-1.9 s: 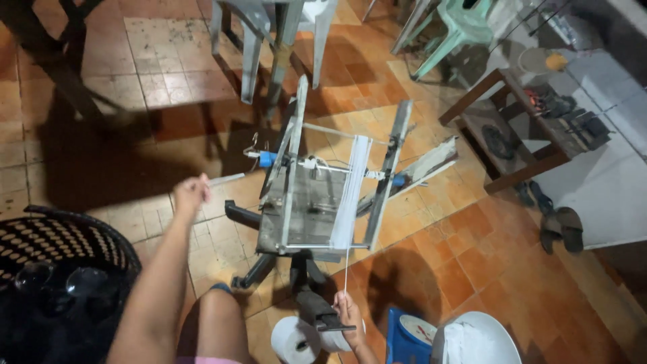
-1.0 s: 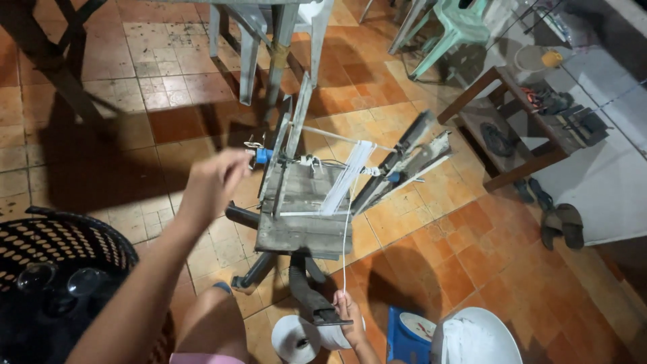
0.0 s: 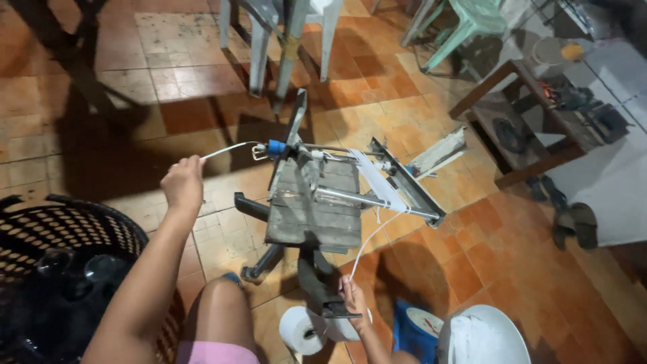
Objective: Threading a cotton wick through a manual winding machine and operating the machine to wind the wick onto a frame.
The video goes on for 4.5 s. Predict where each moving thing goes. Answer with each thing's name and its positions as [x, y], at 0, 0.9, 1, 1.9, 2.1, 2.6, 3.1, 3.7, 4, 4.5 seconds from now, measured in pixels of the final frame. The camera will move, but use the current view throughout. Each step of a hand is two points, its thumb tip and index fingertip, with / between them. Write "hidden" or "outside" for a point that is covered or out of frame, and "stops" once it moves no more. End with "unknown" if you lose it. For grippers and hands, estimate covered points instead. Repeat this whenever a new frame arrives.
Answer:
metal winding reel frame with hand crank: [349, 180] [351, 175] [354, 172] [347, 166] [346, 168] [343, 168] [350, 177] [350, 166] [356, 166] [345, 174]
white cotton wick: [358, 255] [355, 250] [369, 250] [360, 241] [360, 245] [359, 255] [375, 252] [357, 246] [359, 246] [364, 263]
left hand: [204, 161]/[196, 169] [206, 109]/[208, 110] [206, 122]/[211, 120] [252, 234]/[247, 235] [229, 220]/[236, 183] [263, 83]/[266, 94] [207, 127]/[208, 117] [278, 223]/[259, 190] [285, 204]/[295, 189] [231, 63]/[228, 76]

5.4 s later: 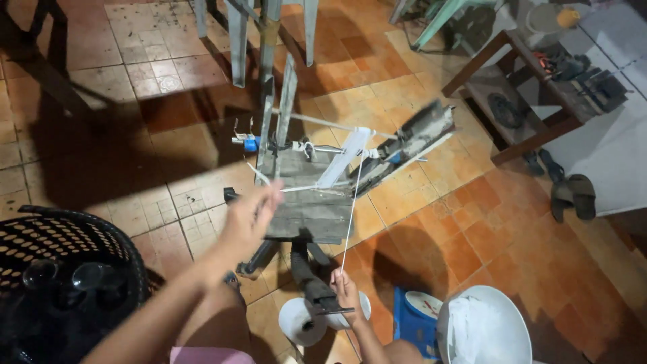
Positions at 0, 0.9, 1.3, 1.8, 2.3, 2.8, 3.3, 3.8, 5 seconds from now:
metal winding reel frame with hand crank: [334, 154] [328, 148] [331, 151] [333, 157] [349, 156] [337, 152] [330, 161] [332, 143] [344, 157]
white cotton wick: [348, 237] [345, 241] [349, 239] [346, 247] [363, 240] [350, 238] [350, 255] [350, 245] [368, 242]
left hand: [274, 204]/[284, 190] [217, 164]/[212, 161] [269, 200]/[279, 181] [228, 73]/[233, 62] [197, 114]/[187, 94] [262, 216]/[257, 199] [226, 46]/[231, 46] [224, 163]/[220, 176] [234, 86]/[246, 84]

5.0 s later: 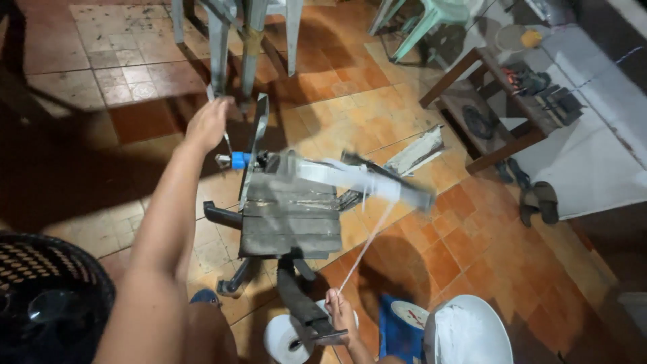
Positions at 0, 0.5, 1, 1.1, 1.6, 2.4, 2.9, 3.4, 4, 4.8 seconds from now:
metal winding reel frame with hand crank: [334, 175] [322, 172] [335, 178] [338, 176] [325, 187] [331, 178] [325, 187] [320, 167] [336, 187] [334, 161]
white cotton wick: [358, 259] [342, 254] [337, 262] [342, 263] [355, 274] [342, 262] [352, 275] [340, 265] [343, 268] [352, 256]
left hand: [221, 103]/[233, 101] [230, 201]/[231, 214] [277, 227]/[271, 207] [271, 211]/[276, 210] [201, 83]/[205, 86] [258, 229]/[268, 206] [188, 85]/[192, 81] [222, 200]/[223, 204] [265, 137]/[259, 141] [189, 134]/[190, 130]

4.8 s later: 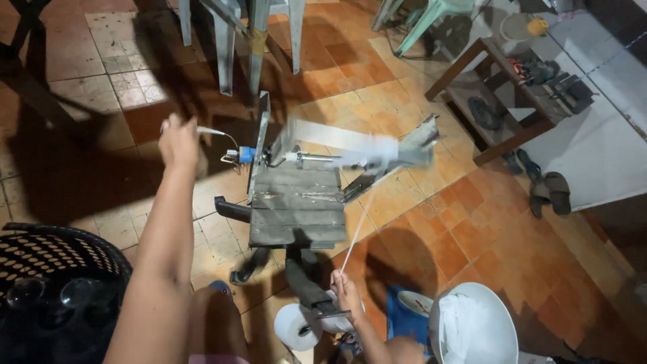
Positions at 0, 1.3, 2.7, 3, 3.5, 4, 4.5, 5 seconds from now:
metal winding reel frame with hand crank: [334, 152] [306, 163] [322, 182] [320, 174] [321, 171] [326, 168] [325, 167] [334, 163]
white cotton wick: [353, 241] [342, 247] [338, 261] [337, 255] [338, 257] [334, 246] [333, 248] [356, 230]
left hand: [196, 129]/[197, 125] [227, 94]/[237, 90] [250, 175]/[224, 136] [253, 167]/[253, 156] [261, 165]/[250, 161] [247, 169]/[242, 174] [245, 113]/[247, 111] [206, 125]/[202, 112]
right hand: [336, 272]/[334, 285] [336, 275]/[333, 283] [332, 276]/[331, 289] [332, 284]/[332, 299] [336, 285]/[333, 297] [331, 278]/[329, 290] [330, 271]/[330, 284] [334, 259]/[331, 274]

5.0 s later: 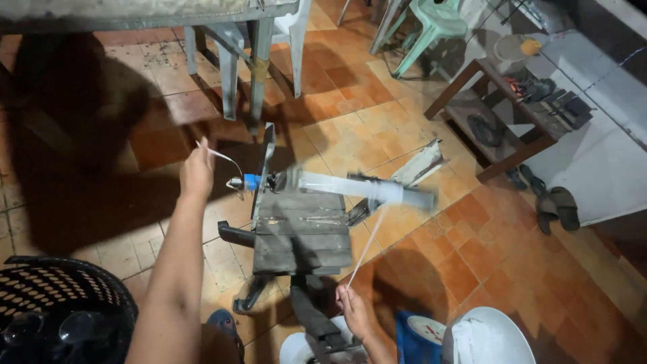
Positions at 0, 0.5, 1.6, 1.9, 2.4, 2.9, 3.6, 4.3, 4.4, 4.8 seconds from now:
metal winding reel frame with hand crank: [339, 187] [333, 188] [333, 177] [341, 189] [334, 197] [342, 167] [332, 200] [330, 198] [330, 198] [328, 174]
white cotton wick: [363, 256] [347, 253] [352, 255] [350, 251] [345, 261] [354, 251] [341, 256] [340, 270] [348, 272] [346, 254]
left hand: [211, 154]/[208, 141] [257, 243]/[244, 228] [209, 181]/[197, 181] [269, 248]/[260, 232] [229, 107]/[251, 137] [208, 157]/[202, 162] [279, 225]/[281, 249] [233, 100]/[235, 91] [226, 111]/[236, 92] [226, 196]/[216, 185]
right hand: [341, 287]/[339, 302] [336, 284]/[335, 298] [345, 283]/[342, 298] [342, 282]/[340, 296] [341, 276]/[338, 290] [339, 285]/[336, 301] [334, 284]/[333, 297] [332, 279]/[330, 293] [332, 281]/[330, 295] [341, 284]/[338, 296]

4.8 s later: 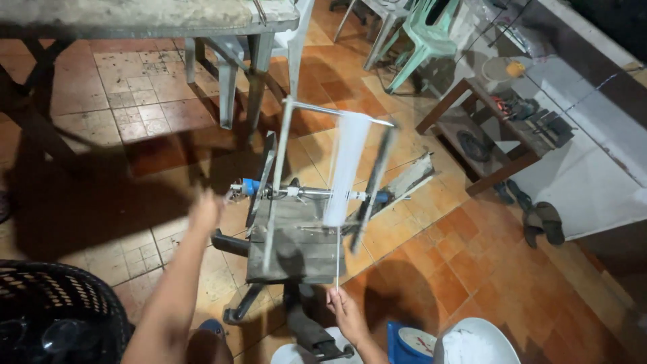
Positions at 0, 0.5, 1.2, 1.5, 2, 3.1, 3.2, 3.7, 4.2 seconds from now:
metal winding reel frame with hand crank: [321, 184] [327, 205] [337, 205] [324, 190] [333, 212] [328, 197] [331, 200] [330, 207] [332, 207]
white cotton wick: [338, 262] [332, 262] [354, 265] [343, 267] [339, 276] [344, 262] [342, 264] [339, 280] [354, 262]
left hand: [220, 204]/[210, 193] [269, 237]/[274, 254] [230, 141]/[229, 143] [238, 216]/[245, 217] [277, 204]/[271, 208] [250, 251]/[241, 230] [260, 257]/[262, 245] [245, 138]/[247, 116] [218, 142]/[226, 135]

